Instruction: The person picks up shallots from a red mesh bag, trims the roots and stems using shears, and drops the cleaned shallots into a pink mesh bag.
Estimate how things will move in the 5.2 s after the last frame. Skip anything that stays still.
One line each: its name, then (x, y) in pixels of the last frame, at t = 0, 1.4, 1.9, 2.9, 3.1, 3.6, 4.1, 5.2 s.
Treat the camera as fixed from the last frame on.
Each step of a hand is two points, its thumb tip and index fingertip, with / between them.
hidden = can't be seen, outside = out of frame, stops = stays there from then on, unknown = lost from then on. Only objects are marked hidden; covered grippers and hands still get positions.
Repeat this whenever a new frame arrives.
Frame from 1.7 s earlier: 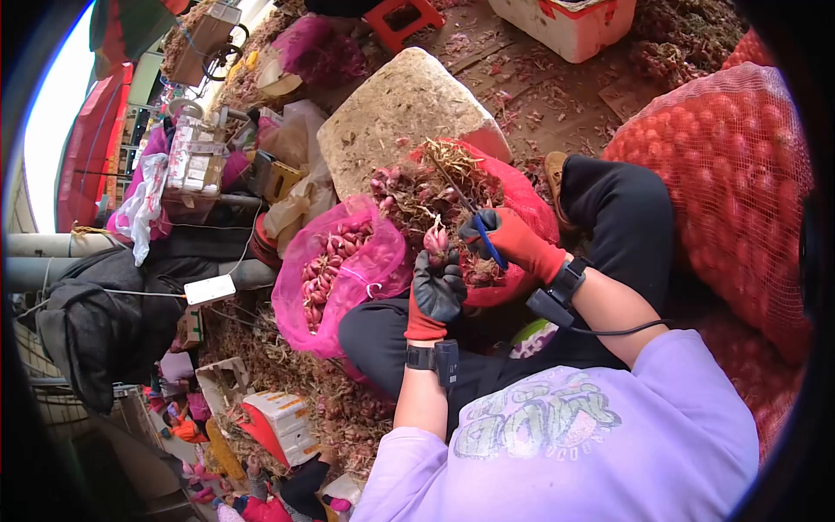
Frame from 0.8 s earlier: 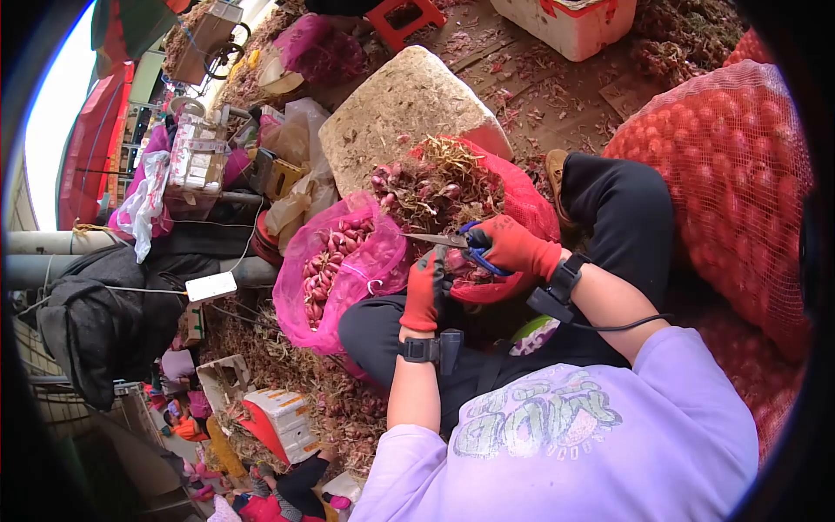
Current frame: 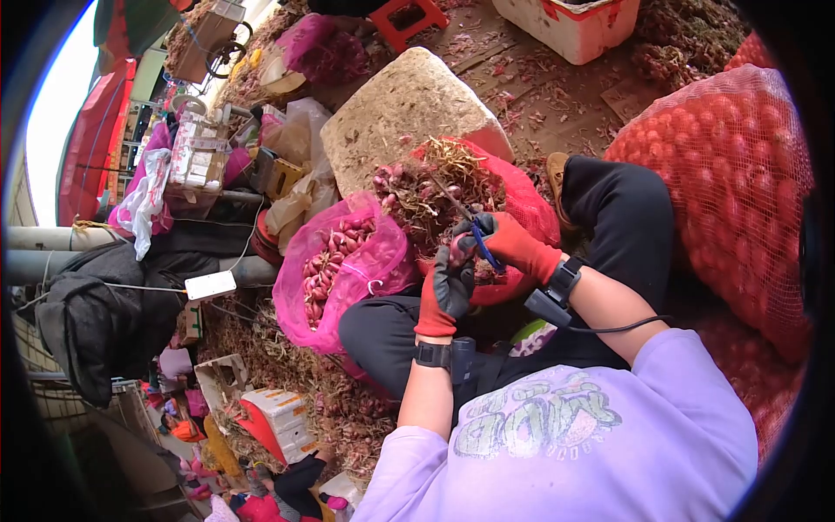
blue-handled scissors: (471, 222) (472, 227) (470, 229) (472, 242) (467, 208) (481, 200) stops
small shallot cluster: (459, 248) (459, 246) (430, 240) (400, 241) (447, 249) (452, 242) (458, 242) (455, 229)
left hand: (438, 245)/(455, 240) (449, 250)/(453, 242) (422, 250)/(425, 241) (392, 253)/(388, 246) (436, 252)/(439, 244) (462, 252)/(445, 235) (470, 259)/(460, 248) (449, 238)/(455, 234)
right hand: (466, 241)/(462, 235) (469, 245)/(477, 254) (470, 251)/(481, 234) (485, 260)/(503, 240) (468, 236)/(474, 226) (468, 240)/(467, 229) (468, 232)/(472, 224) (472, 223)/(466, 219)

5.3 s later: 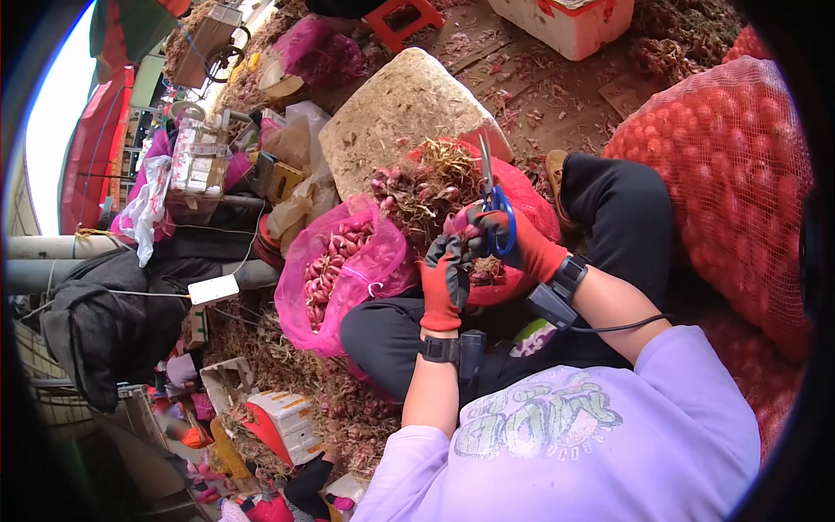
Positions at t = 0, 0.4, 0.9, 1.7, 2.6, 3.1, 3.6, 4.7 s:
blue-handled scissors: (491, 192) (507, 186) (458, 247) (462, 247) (478, 202) (479, 191) (459, 239) (422, 269)
small shallot cluster: (455, 228) (441, 246) (403, 252) (402, 245) hidden hidden hidden hidden
plump pink shallot: hidden hidden hidden hidden (476, 251) (433, 244) (442, 272) (413, 293)
left hand: (452, 245)/(455, 238) (441, 256)/(434, 236) (410, 260)/(396, 248) (413, 257)/(399, 246) (366, 259)/(342, 247) (420, 249)/(434, 249) (433, 263)/(443, 249) (416, 280)/(426, 273)
right hand: (477, 216)/(467, 215) (489, 201)/(483, 204) (457, 274)/(469, 259) (462, 271)/(480, 264) (468, 215)/(477, 215) (468, 215)/(478, 213) (463, 265)/(467, 269) (422, 294)/(423, 282)

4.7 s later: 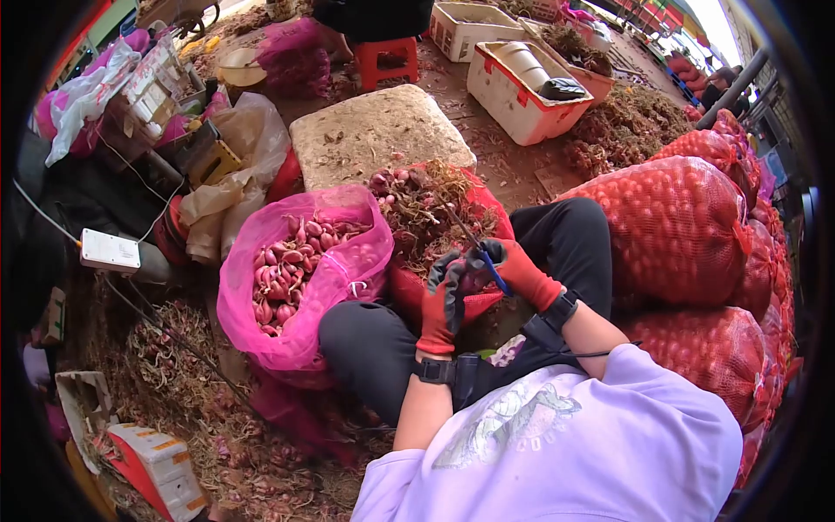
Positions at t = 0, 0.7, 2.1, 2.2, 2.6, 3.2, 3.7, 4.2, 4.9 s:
blue-handled scissors: (479, 248) (499, 283) (468, 261) (467, 263) (486, 262) (479, 258) (508, 259) (509, 278) (503, 280)
plump pink shallot: (465, 271) (450, 277) (460, 277) (462, 280) (483, 278) (477, 269) (472, 256) stops
left hand: (453, 265)/(460, 261) (423, 259)/(446, 258) (451, 270)/(463, 282) (450, 271)/(464, 284) (469, 263)/(478, 274) (473, 270)/(475, 266) (465, 260)/(460, 248) (454, 262)/(440, 244) (460, 261)/(449, 248)
right hand: (475, 273)/(472, 263) (503, 308)/(512, 280) (476, 289)/(476, 268) (475, 290)/(475, 271) (491, 282)/(490, 273) (487, 273)/(486, 267) (511, 277)/(520, 265) (511, 295)/(522, 288) (506, 295)/(519, 289)

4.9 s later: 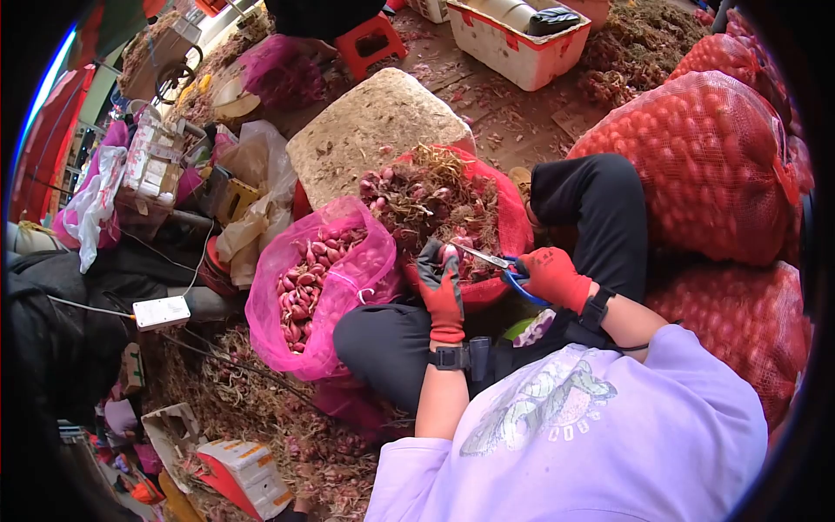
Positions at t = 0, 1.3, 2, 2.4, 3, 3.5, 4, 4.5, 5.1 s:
blue-handled scissors: (504, 265) (467, 252) (498, 227) (468, 267) (480, 239) (476, 262) (495, 225) (501, 217) (498, 259)
plump pink shallot: (449, 253) (471, 269) (472, 263) (460, 275) (473, 266) (476, 283) (468, 258) (466, 274) (456, 268)
left hand: (450, 257)/(436, 244) (478, 275)/(479, 261) (466, 268)/(465, 257) (469, 273)/(472, 260) (465, 262)/(479, 274) (477, 273)/(482, 272) (462, 268)/(461, 250) (448, 258)/(463, 254) (456, 263)/(458, 258)
right hand: (507, 282)/(526, 270) (470, 269)/(475, 248) (486, 247)/(480, 248) (483, 279)/(479, 257) (481, 259)/(480, 253) (492, 273)/(483, 252) (479, 242)/(478, 246) (490, 235)/(487, 241) (502, 275)/(516, 255)

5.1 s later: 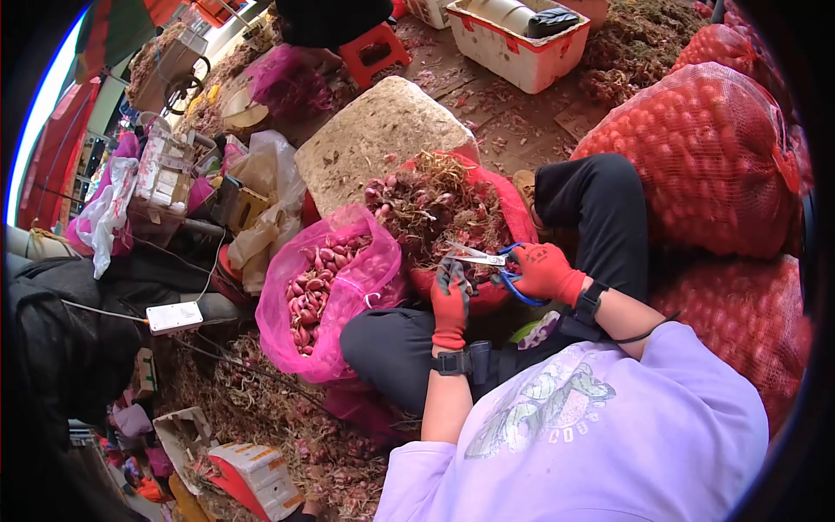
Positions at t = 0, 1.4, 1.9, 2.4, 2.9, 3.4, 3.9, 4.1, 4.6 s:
blue-handled scissors: (498, 261) (514, 261) (523, 254) (523, 254) (516, 258) (523, 257) (514, 253) (509, 249) (469, 258)
plump pink shallot: (458, 271) (472, 274) (472, 266) (468, 263) (462, 264) (471, 265) (429, 267) (452, 263) (467, 271)
left hand: (457, 266)/(460, 261) (465, 268)/(480, 274) (470, 265)/(478, 268) (472, 270)/(471, 258) (451, 263)/(466, 262) (463, 264)/(477, 268) (412, 269)/(416, 248) (451, 270)/(444, 247) (479, 272)/(482, 257)
right hand: (503, 277)/(517, 257) (523, 285)/(532, 258) (527, 275)/(545, 256) (532, 264)/(548, 258) (522, 274)/(535, 259) (531, 274)/(543, 261) (511, 274)/(524, 262) (503, 269)/(514, 266) (487, 272)/(485, 252)

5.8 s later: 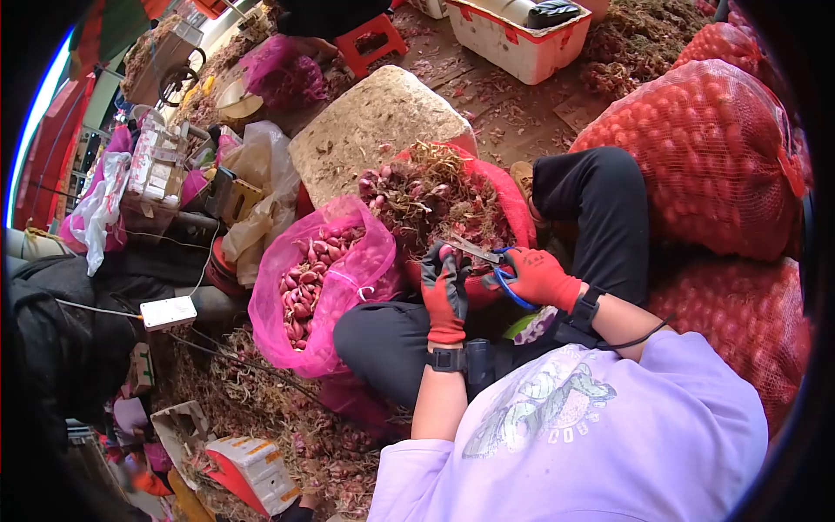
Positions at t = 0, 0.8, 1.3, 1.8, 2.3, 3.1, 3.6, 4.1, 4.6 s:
blue-handled scissors: (494, 260) (499, 259) (508, 259) (500, 258) (497, 252) (502, 217) (464, 252) (507, 239) (514, 223)
plump pink shallot: (446, 253) (437, 252) (443, 254) (447, 253) (451, 256) (454, 260) (429, 263) hidden hidden
left hand: (447, 258)/(440, 245) (437, 257)/(429, 247) (443, 258)/(439, 247) (450, 259)/(440, 246) (457, 256)/(451, 244) (448, 255)/(467, 249) (418, 253)/(426, 251) (345, 241)/(308, 245) (458, 197)/(452, 176)
right hand: (489, 286)/(507, 259) (505, 277)/(522, 255) (517, 273)/(532, 263) (505, 275)/(524, 255) (506, 267)/(513, 246) (493, 237)/(495, 243) (474, 266)/(485, 250) (505, 259)/(518, 255) (515, 238)/(518, 240)

